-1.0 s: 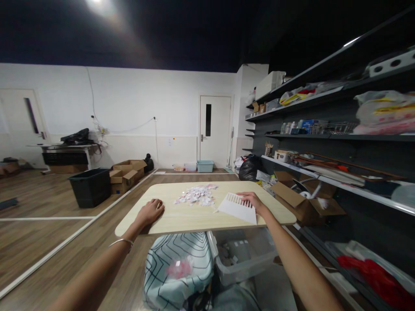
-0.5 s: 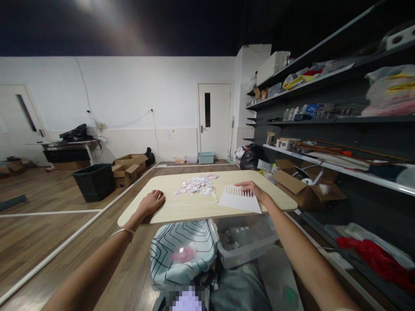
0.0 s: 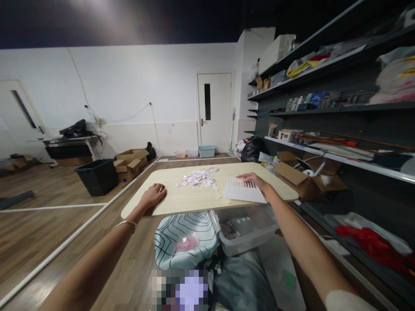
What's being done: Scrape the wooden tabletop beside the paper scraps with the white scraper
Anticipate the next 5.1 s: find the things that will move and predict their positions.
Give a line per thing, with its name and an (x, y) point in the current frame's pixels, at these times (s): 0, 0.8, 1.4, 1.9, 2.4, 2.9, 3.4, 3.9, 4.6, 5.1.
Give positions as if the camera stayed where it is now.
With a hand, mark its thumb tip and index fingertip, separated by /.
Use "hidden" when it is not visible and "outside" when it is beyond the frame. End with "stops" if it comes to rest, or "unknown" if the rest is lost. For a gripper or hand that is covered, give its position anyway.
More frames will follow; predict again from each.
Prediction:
white slotted scraper: (244, 190) (239, 188) (246, 190) (247, 195) (246, 194) (247, 192) (245, 190) (257, 201) (275, 227) (278, 227)
black smartphone with cable: hidden (171, 305) (171, 305) (171, 305) (171, 305) (171, 305) (171, 305) (171, 305) outside outside
left hand: (165, 190)/(164, 191) (165, 189)/(164, 190) (165, 189)/(164, 190) (165, 189)/(163, 190) (165, 189)/(163, 188) (165, 189)/(164, 188) (165, 190)/(164, 190) (138, 228)/(137, 235) outside (166, 299)/outside
right hand: (243, 181)/(236, 179) (239, 181)/(234, 179) (243, 181)/(236, 179) (243, 185)/(236, 183) (243, 184)/(237, 182) (244, 183)/(237, 181) (244, 182)/(238, 179) (257, 190)/(254, 182) (280, 216)/(276, 206) (285, 219)/(280, 207)

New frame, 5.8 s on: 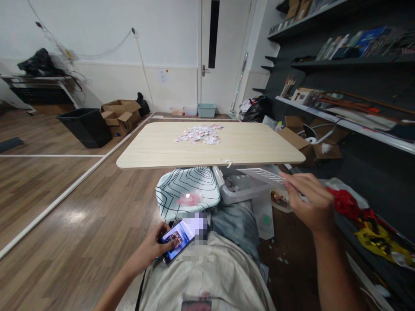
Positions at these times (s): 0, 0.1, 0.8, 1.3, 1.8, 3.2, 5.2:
white slotted scraper: (267, 176) (267, 176) (259, 174) (259, 174) (248, 164) (260, 177) (258, 177)
left hand: (179, 237)/(168, 236) (179, 239)/(168, 236) (173, 227)/(170, 235) (172, 226)/(170, 235) (171, 226)/(169, 235) (168, 227)/(168, 237) (167, 233)/(169, 234)
right hand: (284, 181)/(273, 172) (284, 181)/(274, 172) (279, 181)/(264, 173) (275, 180)/(260, 174) (263, 168)/(250, 164) (278, 181)/(268, 175) (276, 180)/(267, 177)

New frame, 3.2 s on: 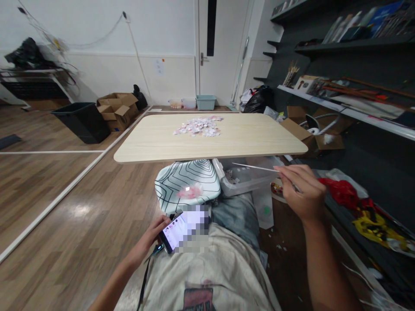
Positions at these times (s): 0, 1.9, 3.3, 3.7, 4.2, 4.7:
left hand: (169, 219)/(170, 228) (168, 225)/(171, 226) (180, 228)/(171, 227) (178, 227)/(171, 227) (169, 230)/(173, 227) (172, 239)/(172, 227)

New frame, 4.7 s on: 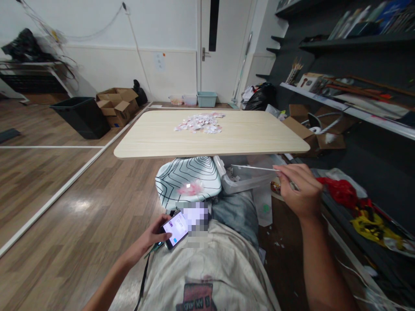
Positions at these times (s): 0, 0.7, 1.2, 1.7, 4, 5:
white slotted scraper: (261, 168) (261, 168) (261, 168) (261, 169) (266, 163) (260, 138)
left hand: (172, 235)/(172, 223) (177, 226)/(170, 223) (180, 219)/(170, 222) (181, 221)/(170, 222) (173, 216)/(175, 220) (173, 215)/(175, 222)
right hand: (278, 170)/(269, 167) (278, 171)/(269, 168) (278, 171)/(269, 168) (278, 171)/(268, 168) (283, 165)/(276, 163) (273, 132)/(267, 128)

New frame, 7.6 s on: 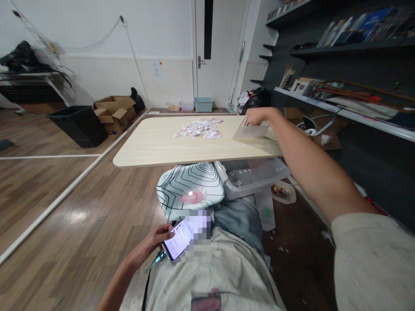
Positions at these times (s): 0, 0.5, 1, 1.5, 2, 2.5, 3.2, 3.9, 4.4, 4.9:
white slotted scraper: (251, 130) (252, 128) (251, 128) (251, 128) (238, 127) (239, 132) (240, 128) (252, 132) (245, 142) (243, 148)
left hand: (176, 233)/(173, 238) (182, 237)/(175, 236) (181, 233)/(173, 237) (173, 229)/(178, 236) (128, 211)/(138, 202) (150, 145)/(148, 145) (151, 139)/(144, 137) (151, 139)/(143, 137) (151, 139)/(143, 137) (152, 149)/(151, 146)
right hand: (252, 125)/(248, 126) (242, 122)/(243, 122) unknown

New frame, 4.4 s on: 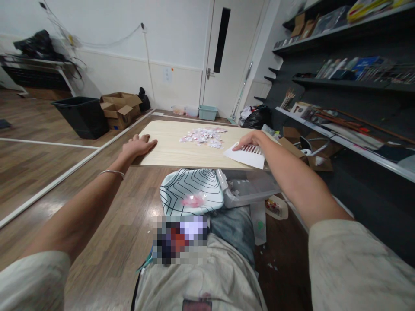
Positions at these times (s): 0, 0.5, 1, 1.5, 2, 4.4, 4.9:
white slotted scraper: (246, 154) (243, 159) (239, 158) (231, 160) (232, 158) (243, 158) (241, 157)
left hand: (156, 139)/(148, 137) (157, 149)/(156, 146) (172, 206)/(182, 196) (174, 204)/(181, 186) (157, 139)/(156, 143) (157, 134)/(153, 141) (153, 136)/(148, 140)
right hand: (230, 151)/(237, 152) (227, 152)/(236, 152) (224, 155)/(232, 152) (215, 158)/(223, 154) (212, 139)/(224, 148) (232, 166)/(236, 156) (238, 152)/(242, 150)

